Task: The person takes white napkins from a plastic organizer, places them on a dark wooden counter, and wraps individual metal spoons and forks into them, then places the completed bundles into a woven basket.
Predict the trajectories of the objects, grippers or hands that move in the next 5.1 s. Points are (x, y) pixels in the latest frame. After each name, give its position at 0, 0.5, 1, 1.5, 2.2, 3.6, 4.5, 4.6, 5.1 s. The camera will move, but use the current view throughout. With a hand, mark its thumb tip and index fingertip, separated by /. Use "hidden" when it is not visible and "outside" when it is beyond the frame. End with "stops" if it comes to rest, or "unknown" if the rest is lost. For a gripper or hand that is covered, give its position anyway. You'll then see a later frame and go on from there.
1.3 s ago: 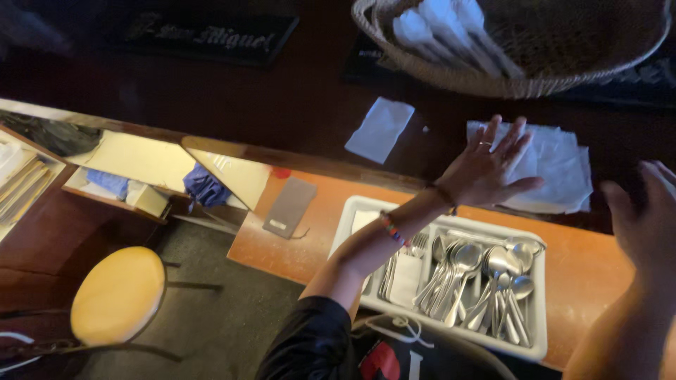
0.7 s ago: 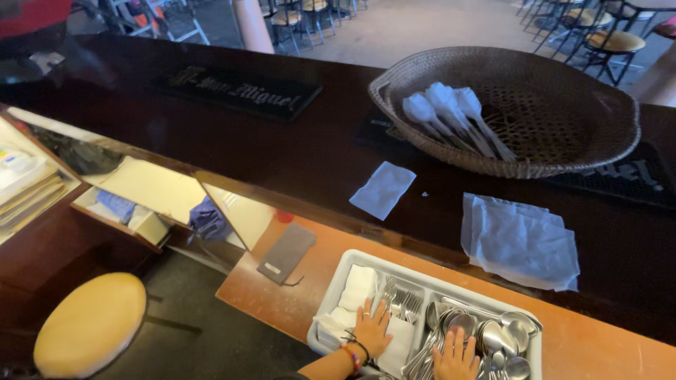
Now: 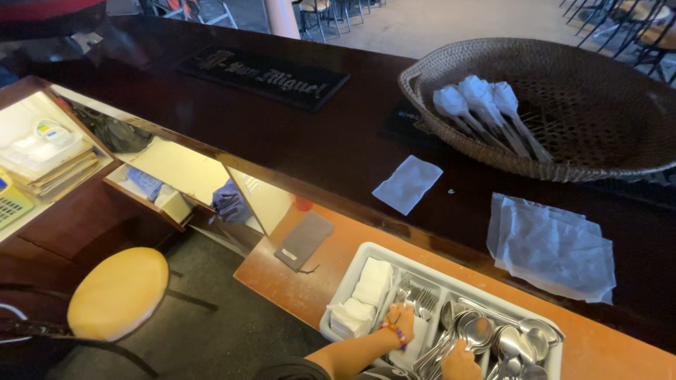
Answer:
metal fork: hidden hidden (397, 302) (426, 285) (421, 304) (433, 322) (415, 308) (415, 309) (418, 314)
metal spoon: hidden (470, 356) (466, 341) (463, 341) (461, 320) (438, 324) (417, 309) (417, 310) (420, 315)
left hand: (415, 337)/(403, 324) (425, 311)/(417, 313) (430, 301)/(426, 304) (428, 270)/(431, 267) (431, 276)/(439, 286) (445, 306)/(452, 291) (415, 279)/(415, 277) (415, 281)/(415, 278) (423, 284)/(428, 282)
right hand: (447, 335)/(469, 328) (456, 331)/(457, 333) (464, 328)/(463, 326) (462, 329)/(466, 330) (454, 322)/(456, 315) (426, 324)/(423, 322) (413, 330)/(413, 305) (414, 330)/(413, 307) (418, 335)/(413, 309)

